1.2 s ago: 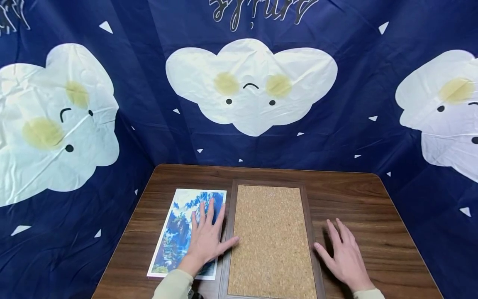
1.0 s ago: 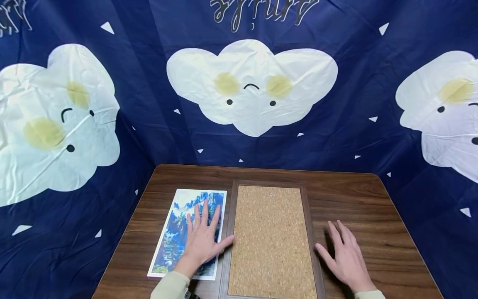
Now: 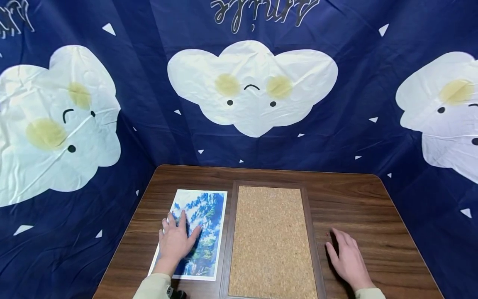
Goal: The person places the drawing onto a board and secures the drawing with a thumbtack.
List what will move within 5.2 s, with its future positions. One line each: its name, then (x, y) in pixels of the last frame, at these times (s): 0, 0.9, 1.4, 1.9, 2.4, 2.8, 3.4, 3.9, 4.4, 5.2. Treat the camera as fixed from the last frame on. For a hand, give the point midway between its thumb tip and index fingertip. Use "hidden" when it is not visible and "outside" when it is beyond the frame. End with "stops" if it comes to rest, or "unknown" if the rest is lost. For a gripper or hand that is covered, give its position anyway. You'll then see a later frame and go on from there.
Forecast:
blue landscape drawing: (189, 233) (188, 233) (185, 235) (187, 236) (189, 236) (190, 236) (187, 232) (184, 232) (191, 234) (207, 233)
left hand: (183, 220) (166, 224) (162, 225) (158, 230) (156, 231) (153, 232) (150, 230) (145, 231) (152, 232) (170, 230)

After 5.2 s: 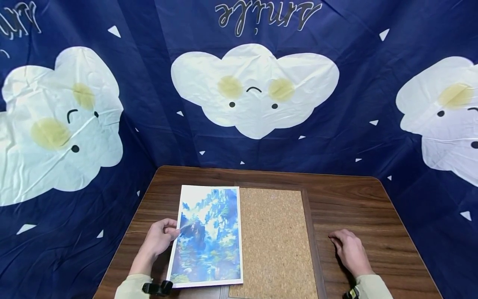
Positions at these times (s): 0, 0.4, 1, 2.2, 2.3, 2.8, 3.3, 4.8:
blue landscape drawing: (208, 234) (220, 232) (236, 234) (260, 238) (261, 238) (266, 239) (268, 238) (270, 239)
small thumbtack: (329, 238) (329, 238) (329, 238) (324, 229) (324, 229) (317, 223) (312, 220) (289, 205)
left hand: (171, 230) (183, 227) (200, 227) (225, 229) (226, 229) (231, 228) (235, 226) (238, 227)
right hand: (326, 239) (326, 239) (325, 239) (320, 230) (320, 229) (314, 224) (308, 221) (284, 208)

